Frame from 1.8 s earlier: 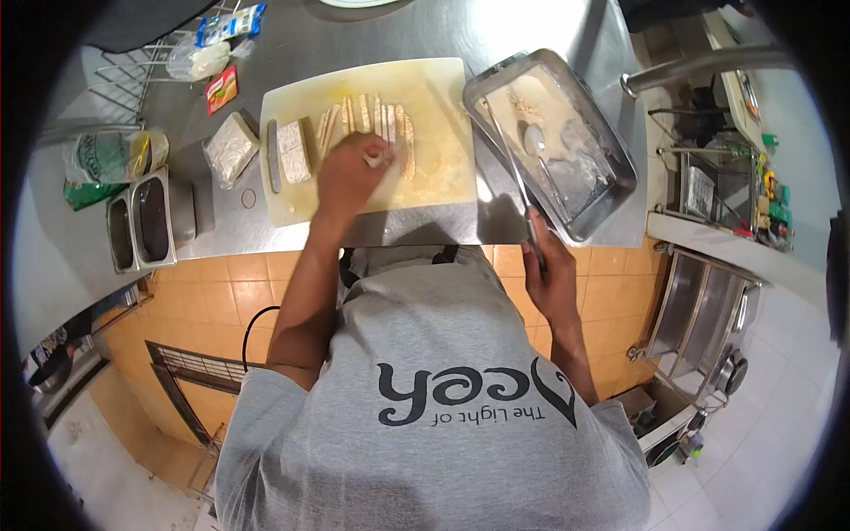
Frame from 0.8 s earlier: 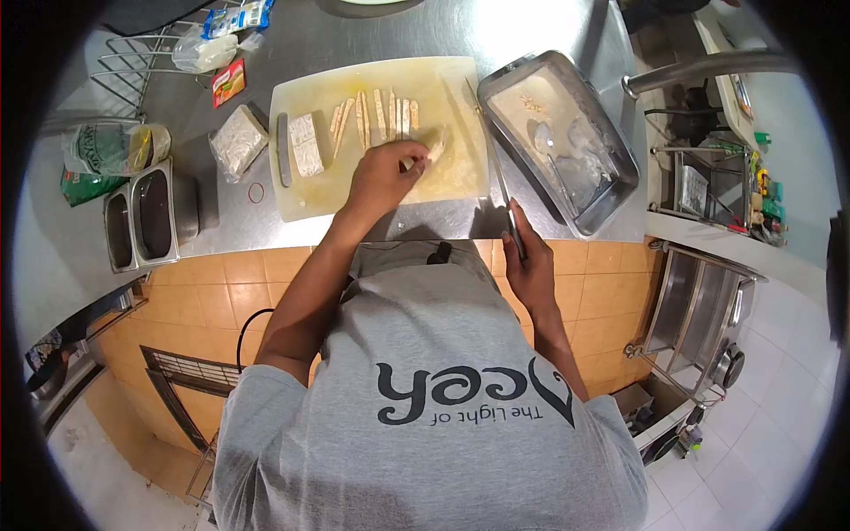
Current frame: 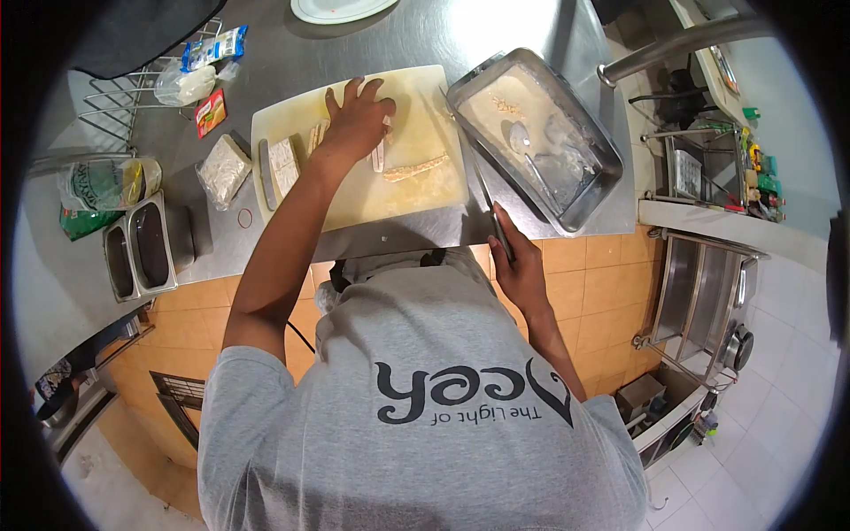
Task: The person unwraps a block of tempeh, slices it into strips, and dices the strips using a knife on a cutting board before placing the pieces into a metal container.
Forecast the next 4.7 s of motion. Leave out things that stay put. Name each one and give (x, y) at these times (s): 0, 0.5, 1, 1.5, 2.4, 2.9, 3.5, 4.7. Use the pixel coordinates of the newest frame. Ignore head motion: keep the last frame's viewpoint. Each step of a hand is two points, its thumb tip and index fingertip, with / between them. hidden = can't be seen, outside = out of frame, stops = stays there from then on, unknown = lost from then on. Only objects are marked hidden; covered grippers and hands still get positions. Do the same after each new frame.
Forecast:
long kitchen knife: (479, 177) (470, 167) (467, 184) (463, 194) (455, 214) (447, 199) (450, 210) (433, 198)
short tempeh strip: (386, 121) (391, 134) (407, 167) hidden hidden hidden hidden hidden
left hand: (380, 131)/(388, 113) (388, 141)/(385, 135) (403, 176)/(401, 161) (404, 186)/(409, 174) (412, 177)/(414, 168) (408, 178)/(410, 169) (408, 177)/(410, 168) (398, 183)/(401, 171)

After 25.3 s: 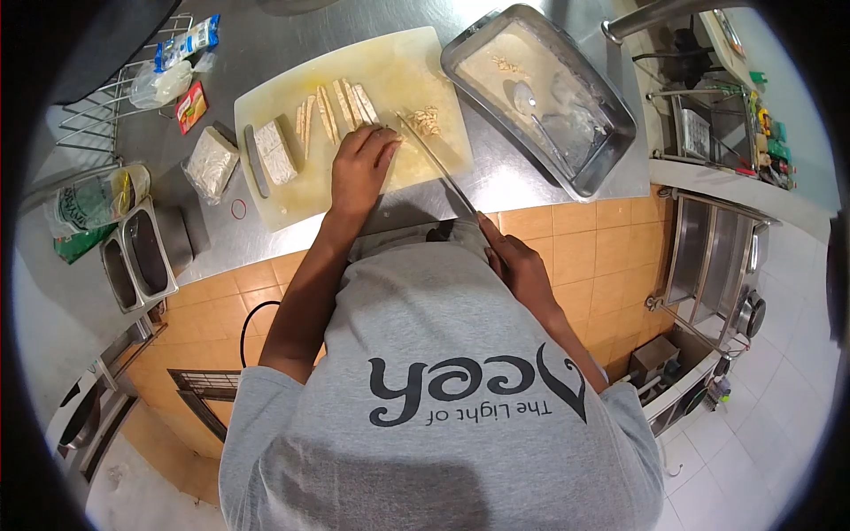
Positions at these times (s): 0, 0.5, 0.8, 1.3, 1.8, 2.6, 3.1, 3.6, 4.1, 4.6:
long kitchen knife: (453, 185) (449, 193) (446, 189) (446, 193) (445, 189) (447, 189) (438, 178) (443, 186) (445, 184) (471, 158)
left hand: (394, 143)/(392, 134) (393, 147)/(391, 138) (392, 148)/(392, 138) (388, 149)/(388, 140) (388, 149)/(390, 139) (388, 149)/(386, 137) (389, 147)/(389, 136) (387, 141)/(387, 133) (381, 143)/(384, 131) (426, 162)/(398, 113)
right hand: (488, 253)/(480, 211) (487, 261)/(479, 221) (482, 253)/(471, 213) (483, 260)/(474, 218) (482, 252)/(470, 209) (485, 254)/(474, 212) (477, 242)/(465, 199) (481, 252)/(472, 211) (482, 251)/(476, 207) (496, 233)/(492, 191)

